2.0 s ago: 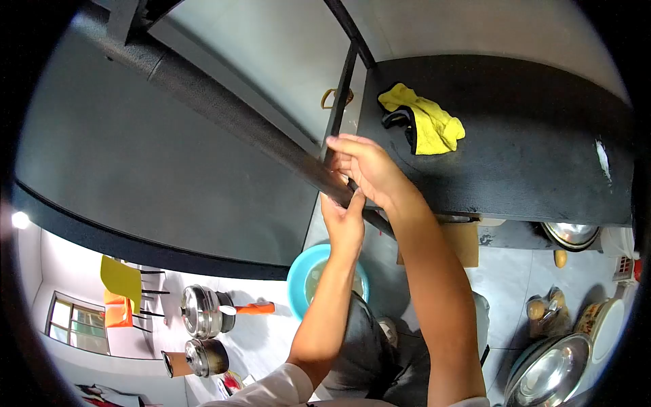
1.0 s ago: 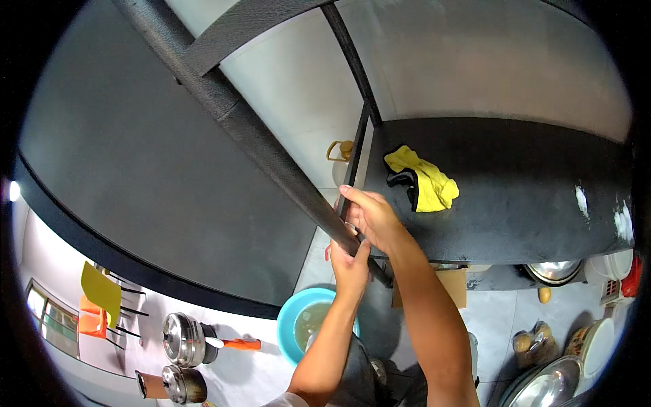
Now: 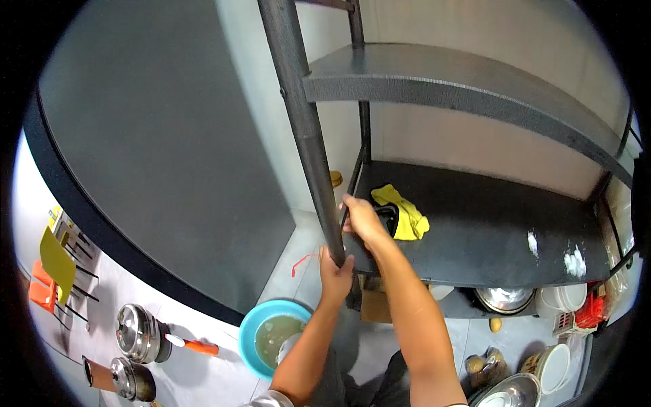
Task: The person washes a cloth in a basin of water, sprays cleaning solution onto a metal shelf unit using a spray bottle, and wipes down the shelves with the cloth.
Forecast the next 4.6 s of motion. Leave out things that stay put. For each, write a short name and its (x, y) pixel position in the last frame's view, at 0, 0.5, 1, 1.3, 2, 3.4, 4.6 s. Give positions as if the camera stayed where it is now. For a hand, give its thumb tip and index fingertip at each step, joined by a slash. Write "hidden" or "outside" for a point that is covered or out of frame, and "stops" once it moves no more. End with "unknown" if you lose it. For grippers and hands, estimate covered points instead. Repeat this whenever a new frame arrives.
yellow and black cloth: (401, 215) (389, 203) (345, 226) (328, 159) (350, 209) (370, 241) (464, 258)
left hand: (351, 258)/(341, 246) (351, 260)/(340, 247) (352, 259)/(337, 243) (352, 259)/(341, 248) (352, 260)/(338, 247) (352, 257)/(342, 249) (441, 250)/(440, 239)
right hand: (344, 195)/(339, 210) (394, 218)/(409, 202) (352, 230)/(340, 212) (355, 158)/(358, 146) (349, 205)/(349, 187) (355, 217)/(356, 230) (460, 283)/(464, 265)

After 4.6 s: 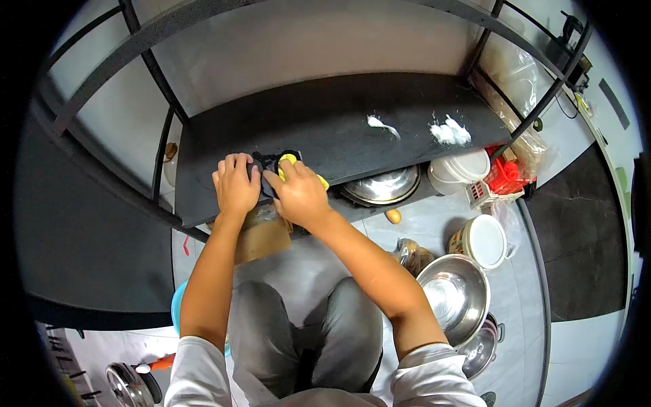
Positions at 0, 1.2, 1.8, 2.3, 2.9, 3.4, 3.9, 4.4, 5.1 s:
yellow and black cloth: (284, 167) (392, 124) (344, 139) (307, 171) (285, 188) (257, 177) (233, 143) (284, 136) (372, 131)
left hand: (255, 169)/(249, 161) (252, 165)/(247, 157) (239, 168)/(234, 155) (294, 203)/(273, 156) (286, 205)/(290, 174) (251, 192)/(243, 170) (236, 138)/(217, 123) (300, 101)/(288, 86) (363, 140)/(369, 120)
right hand: (281, 194)/(272, 174) (390, 121)/(399, 115) (350, 158)/(341, 143) (312, 150)/(312, 145) (363, 220)/(355, 214) (355, 218)/(356, 208) (380, 163)/(390, 148) (373, 165)/(379, 153) (371, 169)/(380, 157)

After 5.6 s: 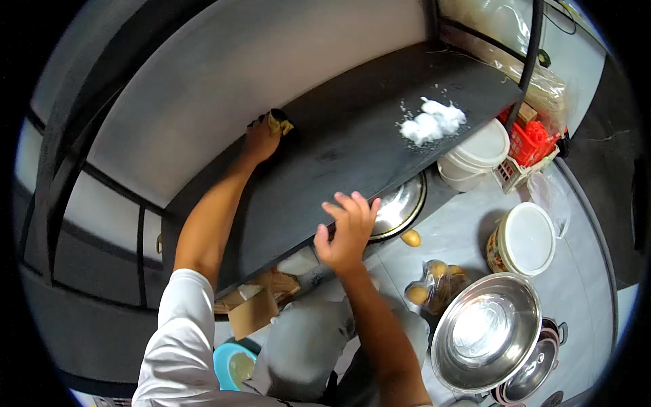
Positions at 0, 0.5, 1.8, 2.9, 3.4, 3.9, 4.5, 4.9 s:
yellow and black cloth: (277, 124) (345, 101) (404, 122) (245, 129) (306, 224) (358, 180) (412, 94) (452, 83)
left hand: (279, 125)/(271, 114) (343, 105)/(334, 109) (391, 131)/(411, 98) (178, 77)/(191, 69) (281, 181)/(280, 181) (375, 192)/(345, 153) (399, 67)/(396, 82) (441, 51)/(444, 64)
right hand: (320, 225)/(327, 205) (321, 226)/(328, 206) (369, 247)/(388, 229) (362, 257)/(369, 248) (360, 258)/(366, 250) (358, 256)/(365, 248) (370, 248)/(376, 241) (377, 244)/(382, 239)

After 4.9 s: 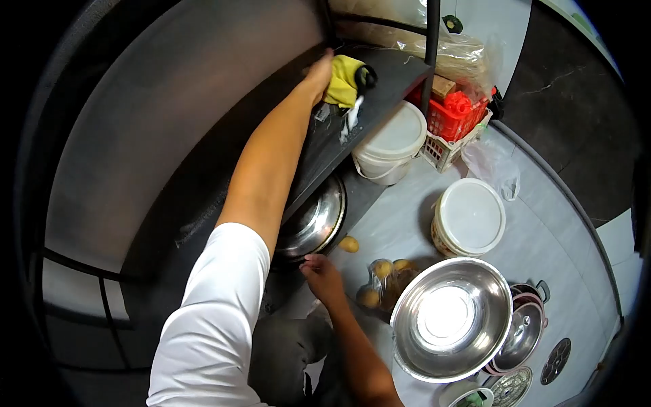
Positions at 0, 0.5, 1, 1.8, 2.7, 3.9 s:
yellow and black cloth: (347, 80) (359, 99) (297, 177) (213, 187) (317, 178) (165, 344)
left hand: (328, 52)/(336, 63) (368, 100)/(371, 82) (276, 194)/(322, 188) (208, 164)/(212, 152) (320, 197)/(324, 196) (171, 358)/(158, 346)
right hand: (302, 266)/(308, 259) (294, 273)/(299, 264) (295, 279)/(297, 270) (282, 285)/(286, 278) (278, 293)/(282, 283) (190, 352)/(195, 352)

